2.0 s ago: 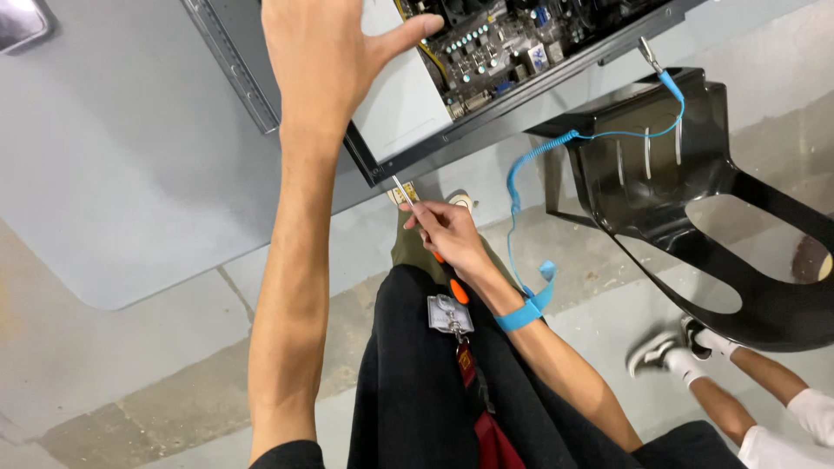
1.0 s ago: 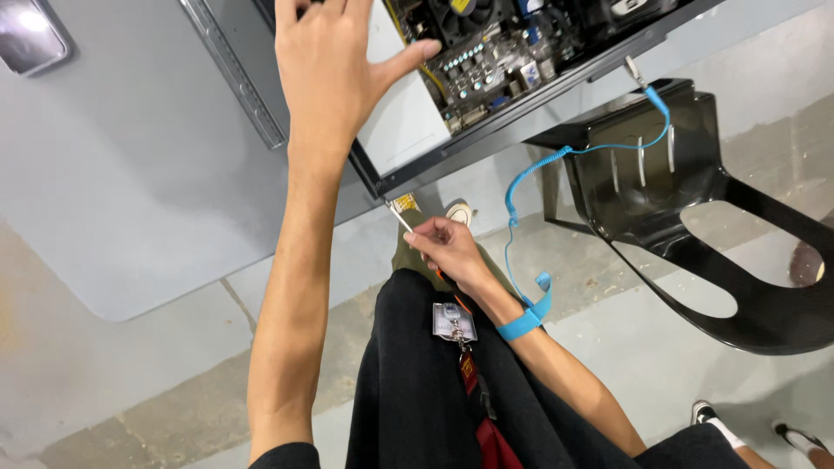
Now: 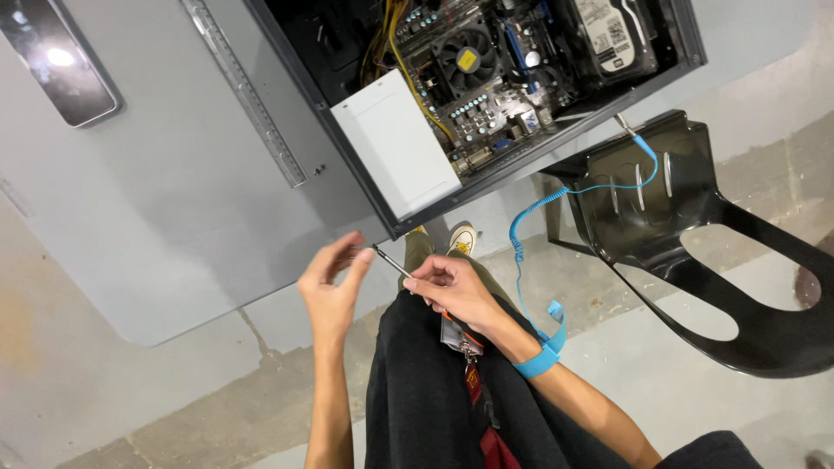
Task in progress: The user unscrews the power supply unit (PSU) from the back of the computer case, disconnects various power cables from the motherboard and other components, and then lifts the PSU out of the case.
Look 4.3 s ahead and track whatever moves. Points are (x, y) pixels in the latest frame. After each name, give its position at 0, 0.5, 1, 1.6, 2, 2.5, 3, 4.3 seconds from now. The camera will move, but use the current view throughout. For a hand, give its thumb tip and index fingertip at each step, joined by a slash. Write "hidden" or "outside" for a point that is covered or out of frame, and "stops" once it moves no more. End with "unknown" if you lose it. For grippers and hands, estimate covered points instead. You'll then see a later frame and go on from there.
orange and black screwdriver: (427, 293) (421, 291) (412, 287) (421, 295) (421, 275) (342, 163) (337, 150) (358, 144)
small screw: (374, 246) (370, 245) (344, 199) (316, 150) stops
yellow and black CPU power cable: (422, 107) (422, 107) (422, 107) (422, 107) (422, 107) (422, 107) (419, 118) (421, 136)
left hand: (372, 252)/(358, 237) (371, 238)/(365, 233) (314, 145)/(314, 142) (294, 153)/(300, 150) (427, 337)/(420, 285) (364, 152)/(385, 168) (359, 141)/(381, 156) (388, 136)/(399, 149)
right hand: (408, 286)/(411, 278) (398, 277)/(401, 273) (393, 275)/(389, 280) (394, 285)/(383, 289) (415, 243)/(426, 250) (515, 74)/(504, 67) (460, 155)/(470, 141) (464, 174)/(470, 174)

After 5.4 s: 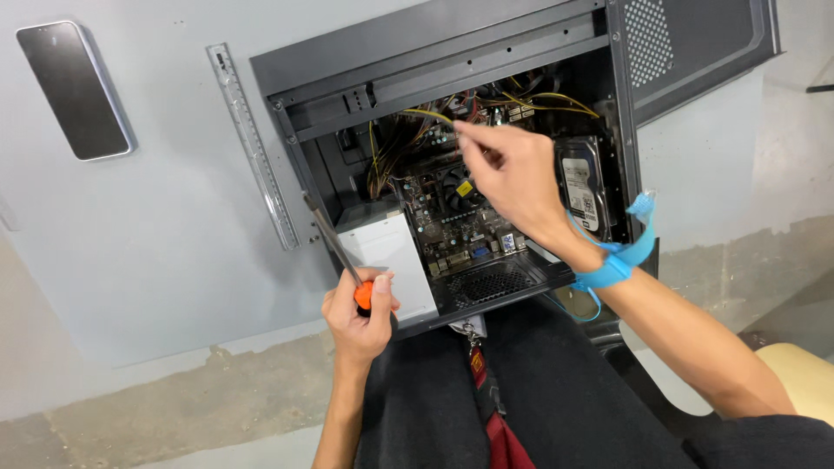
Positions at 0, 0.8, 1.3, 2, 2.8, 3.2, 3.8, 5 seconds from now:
orange and black screwdriver: (354, 276) (352, 275) (353, 278) (345, 283) (332, 284) (331, 275) (291, 276) (371, 269)
grey power supply unit: (388, 264) (388, 264) (388, 264) (390, 263) (395, 260) (404, 256) (425, 264) (416, 266)
yellow and black CPU power cable: (430, 115) (443, 132) (459, 134) stops
left hand: (381, 274)/(390, 281) (382, 275)/(389, 284) (380, 277)/(389, 285) (372, 283)/(385, 295) (357, 277)/(375, 289) (351, 272)/(375, 286) (306, 278)/(342, 282) (448, 302)/(358, 220)
right hand: (470, 141)/(455, 128) (475, 143)/(475, 117) (435, 209)/(433, 190) (365, 276)/(381, 195) (384, 272)/(386, 200) (390, 265)/(394, 197) (428, 263)/(413, 198) (411, 272)/(403, 197)

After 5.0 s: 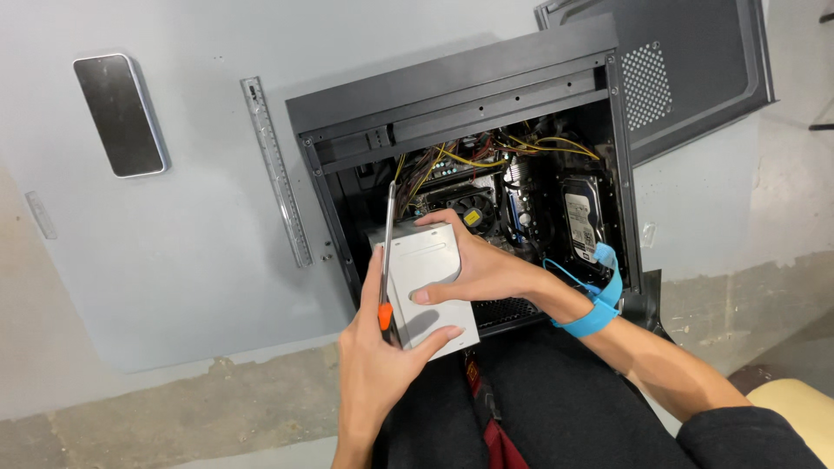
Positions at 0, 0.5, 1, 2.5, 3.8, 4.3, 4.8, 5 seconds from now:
orange and black screwdriver: (386, 294) (403, 266) (393, 259) (398, 268) (396, 267) (390, 257) (389, 245) (416, 240)
grey power supply unit: (426, 292) (413, 278) (410, 272) (415, 277) (412, 277) (413, 276) (399, 270) (399, 270)
left hand: (456, 329)/(375, 248) (455, 302)/(391, 228) (460, 294)/(385, 232) (458, 288)/(380, 231) (456, 289)/(378, 234) (412, 262)/(382, 221) (407, 253)/(385, 235) (419, 259)/(407, 255)
right hand: (422, 299)/(417, 227) (412, 290)/(412, 218) (420, 276)/(407, 204) (479, 171)/(484, 151) (472, 162)/(471, 152) (478, 158)/(474, 147) (462, 165)/(478, 157) (459, 169)/(476, 157)

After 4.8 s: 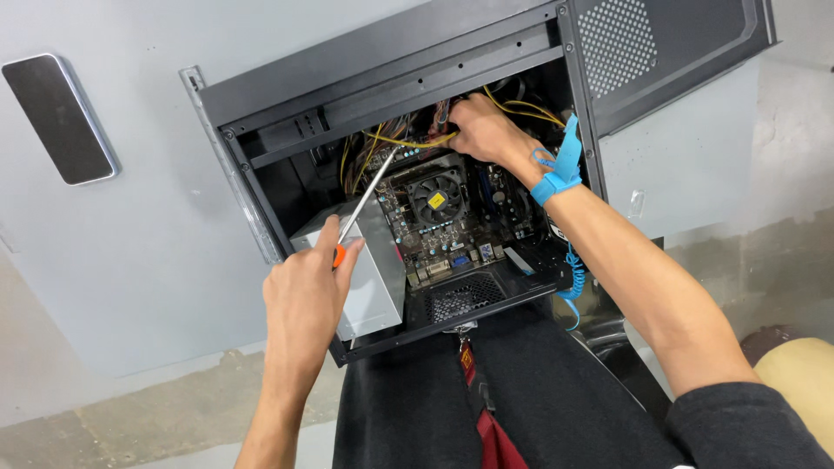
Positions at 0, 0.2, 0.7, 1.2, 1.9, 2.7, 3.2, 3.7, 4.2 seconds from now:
orange and black screwdriver: (343, 237) (368, 230) (446, 189) (456, 183) (401, 315) (247, 217) (249, 222) stops
left hand: (361, 244)/(339, 226) (372, 250)/(361, 247) (437, 209)/(443, 201) (450, 213)/(438, 163) (391, 263)/(413, 246) (254, 215)/(243, 223) (252, 212)/(243, 222) (257, 222)/(245, 220) (200, 225)/(193, 217)
right hand: (428, 143)/(445, 133) (424, 147)/(443, 133) (439, 138)/(451, 133) (438, 140)/(450, 137) (465, 143)/(450, 135) (429, 146)/(448, 136) stops

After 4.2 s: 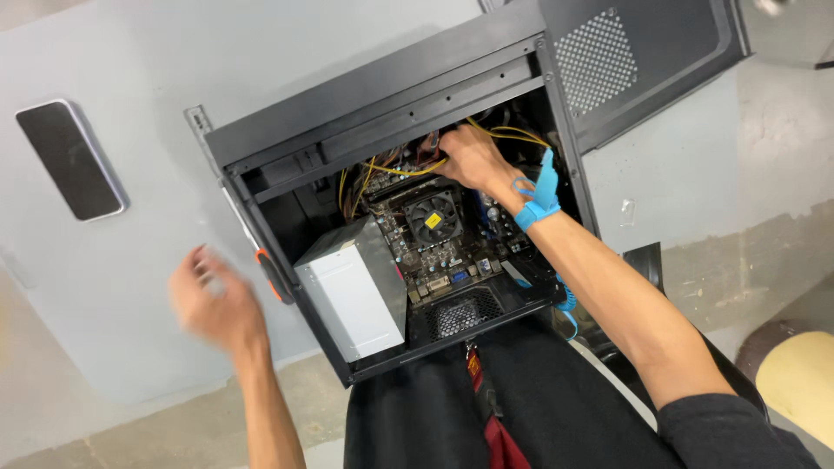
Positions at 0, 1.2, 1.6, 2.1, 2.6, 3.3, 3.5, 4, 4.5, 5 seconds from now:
left hand: (205, 258)/(198, 251) (464, 218)/(423, 180) (464, 216)/(425, 180) (463, 214)/(425, 180) (464, 214)/(424, 179) (429, 184)/(428, 198) (410, 193)/(412, 194) (396, 179)/(405, 181) (396, 177)/(404, 180) (398, 172)/(403, 176)
right hand: (423, 168)/(442, 157) (443, 169)/(451, 166) (433, 165)/(445, 162) (438, 168)/(448, 162) (439, 166)/(447, 156) (434, 169)/(441, 158) (443, 166)/(446, 157) (440, 165)/(449, 169) (430, 162)/(450, 168) (445, 166)/(454, 166)

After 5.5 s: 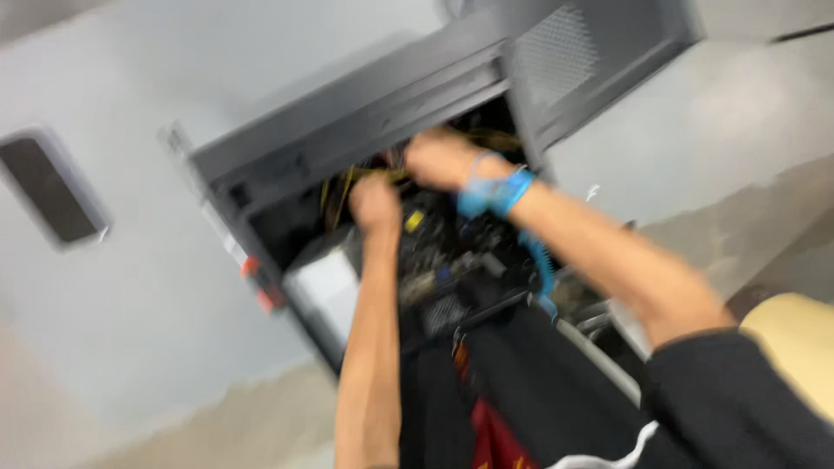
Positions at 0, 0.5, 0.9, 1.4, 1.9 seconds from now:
multicolored motherboard power cable bundle: (396, 158) (406, 161) (410, 161) (419, 169) (430, 176)
left hand: (383, 185)/(384, 189) (381, 191)/(383, 194) (423, 207)/(425, 204) (396, 186)/(405, 170) (424, 185)/(423, 175)
right hand: (399, 153)/(412, 160) (406, 180)/(411, 171) (414, 189)/(419, 175) (417, 190)/(413, 168) (439, 181)/(432, 168)

